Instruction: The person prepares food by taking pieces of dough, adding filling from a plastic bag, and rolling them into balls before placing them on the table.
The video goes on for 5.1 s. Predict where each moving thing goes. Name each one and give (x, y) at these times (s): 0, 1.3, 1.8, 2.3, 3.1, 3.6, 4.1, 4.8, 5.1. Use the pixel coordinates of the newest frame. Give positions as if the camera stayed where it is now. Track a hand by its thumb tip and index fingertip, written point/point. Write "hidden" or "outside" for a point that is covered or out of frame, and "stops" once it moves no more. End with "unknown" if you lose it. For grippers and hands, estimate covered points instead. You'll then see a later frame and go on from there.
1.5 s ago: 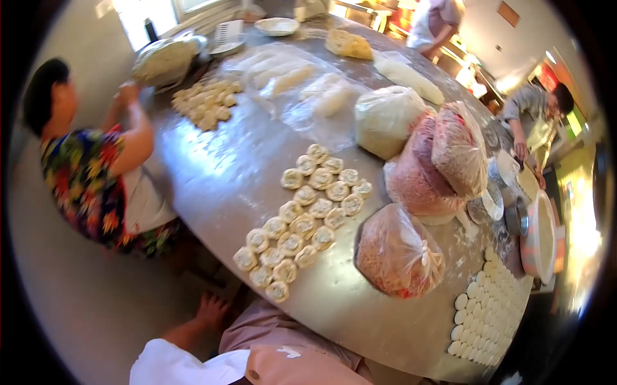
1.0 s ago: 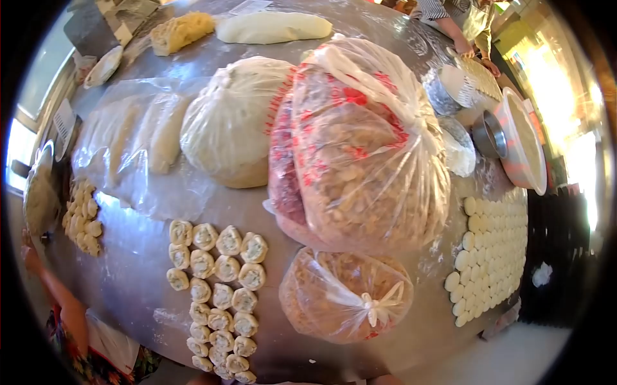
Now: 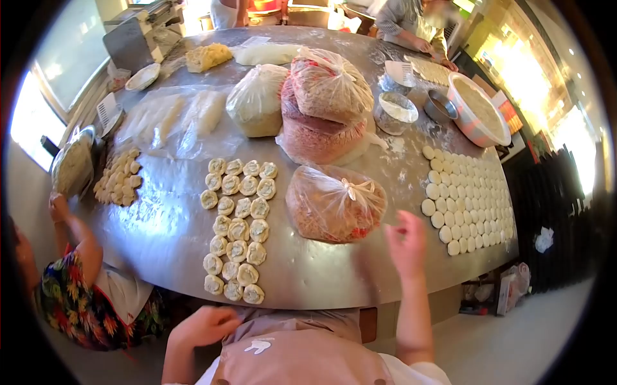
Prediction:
clear plastic bag of brown filling: (335, 204) (330, 211) (322, 227) (324, 235) (322, 221) (321, 216) (319, 212) (319, 213) (320, 224)
left hand: (237, 325)/(237, 323) (333, 256)/(326, 250) (322, 304)/(336, 284) (279, 269)/(269, 234) (293, 196)/(292, 186) (285, 182)/(289, 191) (308, 243)/(298, 218) (313, 257)/(311, 249) (302, 268)/(302, 267)
right hand: (392, 226)/(403, 212) (385, 175)/(381, 172) (356, 228)/(352, 220) (357, 277)/(364, 264) (361, 201)/(363, 184) (352, 168)/(349, 177) (335, 236)/(339, 210) (334, 257)/(334, 240) (348, 261)/(345, 261)

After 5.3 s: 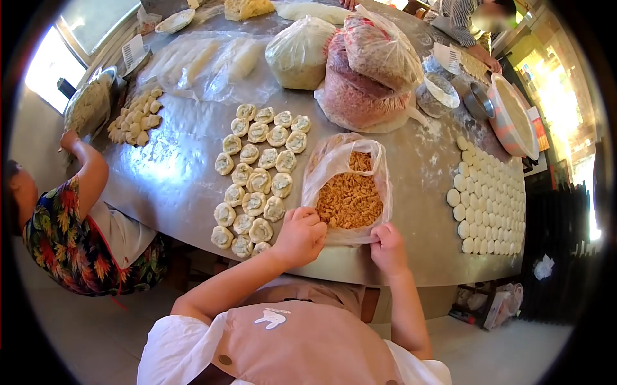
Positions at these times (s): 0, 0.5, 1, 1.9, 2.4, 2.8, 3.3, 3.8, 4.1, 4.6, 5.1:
clear plastic bag of brown filling: (347, 193) (352, 189) (345, 192) (350, 180) (352, 197) stops
round dough piece with pale paste: (222, 237) (222, 237) (222, 237) (222, 237) (222, 237) (222, 237) (218, 235) (337, 211) (344, 213) (344, 201) (342, 202)
left hand: (324, 235)/(319, 236) (329, 184)/(347, 164) (325, 158)/(326, 152) (333, 232)/(339, 211) (318, 251)/(329, 252) (219, 237)/(196, 222) (222, 239)/(217, 229) (345, 204)/(350, 203) (343, 192)/(359, 196) (350, 200)/(357, 196) (347, 197)/(354, 192)
right hand: (372, 237)/(373, 233) (368, 192)/(377, 173) (380, 168)/(381, 171) (347, 197)/(366, 186) (341, 225)/(350, 214) (338, 213)/(347, 190) (341, 215)/(349, 200) (361, 209)/(366, 198) (350, 209)/(354, 191) (354, 213)/(356, 192) (356, 208)/(359, 191)

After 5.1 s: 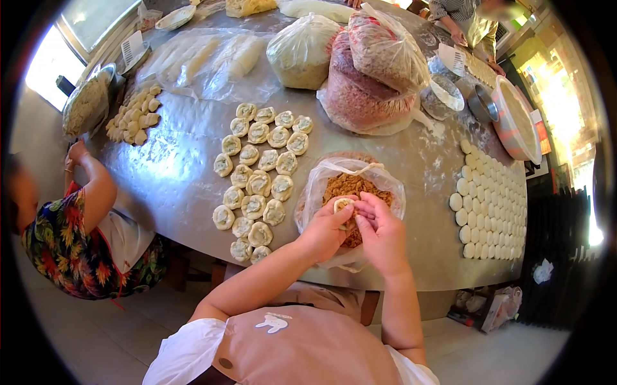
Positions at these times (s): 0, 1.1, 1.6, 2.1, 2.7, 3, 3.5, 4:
round dough piece with pale paste: (344, 208) (346, 215) (345, 212) (353, 223) (357, 228) hidden hidden hidden
left hand: (349, 203)/(356, 198) (348, 205)/(354, 203) (345, 201)/(355, 200) (352, 213)/(361, 209) (359, 218)/(369, 208) (352, 216)/(364, 204) (365, 225)/(378, 215) (349, 200)/(356, 172)
right hand: (359, 215)/(362, 197) (366, 217)/(371, 213) (352, 225)/(366, 207) (337, 239)/(368, 199) (368, 225)/(363, 209) (363, 211)/(362, 204) (393, 220)/(372, 183) (375, 196)/(368, 184)

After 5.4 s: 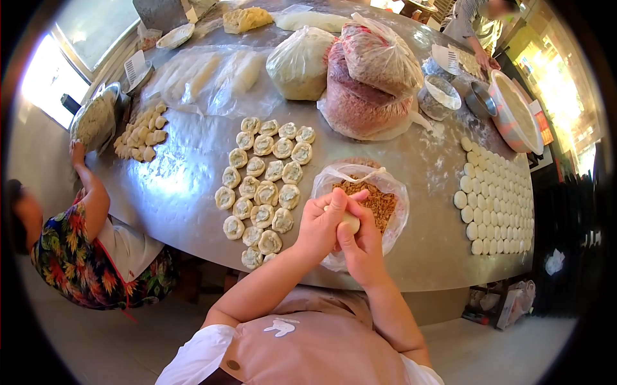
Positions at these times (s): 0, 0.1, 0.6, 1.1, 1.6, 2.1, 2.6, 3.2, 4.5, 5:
round dough piece with pale paste: (348, 222) (351, 220) (347, 223) (357, 225) (380, 209) (430, 139) (419, 136) stops
round dough piece with pale paste: (233, 227) (233, 227) (233, 227) (233, 227) (233, 227) (233, 227) (233, 227) (233, 227) (345, 215) (348, 213)
left hand: (338, 192)/(363, 199) (325, 188)/(365, 193) (358, 197)/(377, 201) (355, 193)/(375, 208) (353, 189)/(377, 190) (304, 181)/(312, 170) (303, 178)/(305, 172) (220, 234)/(201, 221) (344, 196)/(356, 199) (351, 201)/(357, 197)
right hand: (361, 220)/(343, 207) (373, 213)/(346, 211) (380, 207)/(343, 230) (376, 210)/(349, 214) (406, 195)/(376, 200) (425, 137)/(432, 135) (411, 136)/(425, 124) (380, 204)/(383, 197) (363, 214)/(368, 198) (360, 217)/(357, 197)

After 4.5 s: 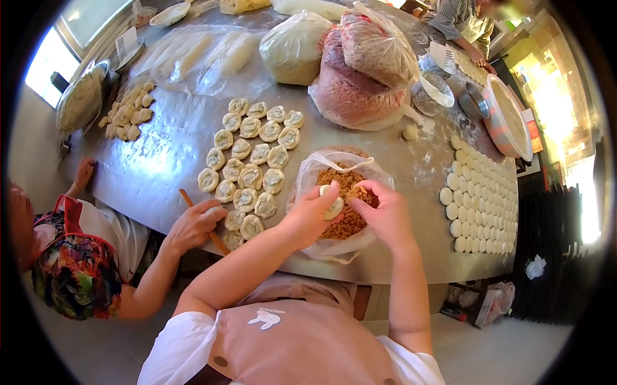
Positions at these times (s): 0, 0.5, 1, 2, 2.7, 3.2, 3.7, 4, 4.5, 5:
round dough piece with pale paste: (331, 203) (333, 202) (329, 198) (329, 199) (334, 201) (343, 210) (353, 201) hidden hidden hidden
left hand: (331, 184)/(343, 188) (338, 190)/(344, 186) (328, 188)/(337, 183) (334, 190)/(340, 185) (335, 191)/(347, 185) (346, 205)/(358, 188) (348, 202)/(357, 186) (353, 215)/(361, 174) (377, 271)/(372, 198) (367, 273)/(381, 227)
right hand: (350, 203)/(355, 188) (346, 206)/(345, 187) (350, 201)/(351, 186) (344, 204)/(347, 195) (327, 224)/(349, 182) (357, 201)/(351, 192) (381, 184)/(369, 165) (358, 188)/(341, 188) (351, 193)/(367, 169) (376, 177)/(376, 163)

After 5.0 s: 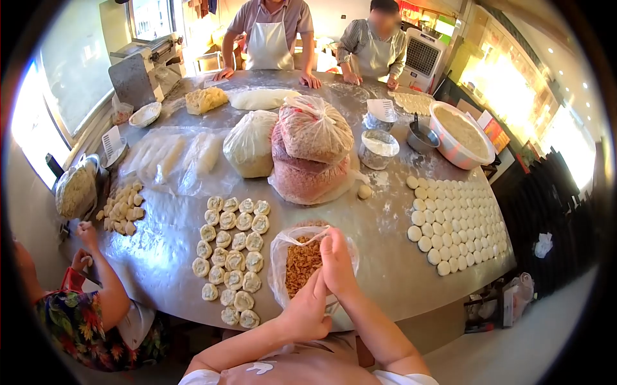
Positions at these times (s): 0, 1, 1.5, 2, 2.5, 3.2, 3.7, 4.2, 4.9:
round dough piece with pale paste: hidden (312, 299) (297, 283) (299, 279) (310, 271) (375, 192) stops
round dough piece with pale paste: (230, 315) (230, 315) (230, 315) (230, 315) (230, 315) (230, 315) (230, 315) (229, 314) (244, 295)
left hand: (336, 313)/(336, 276) (326, 299)/(325, 303) (275, 247)/(284, 275) (289, 254)/(312, 268) (302, 250)/(326, 253) (239, 261)/(243, 257) (220, 279)/(219, 272) (233, 321)/(218, 313) (243, 292)/(247, 280)
right hand: (323, 239)/(326, 228) (375, 267)/(378, 264) (360, 274)/(369, 257) (311, 271)/(294, 270) (322, 254)/(304, 258) (367, 199)/(377, 189) (375, 212)/(390, 189) (330, 273)/(330, 257) (305, 287)/(310, 272)

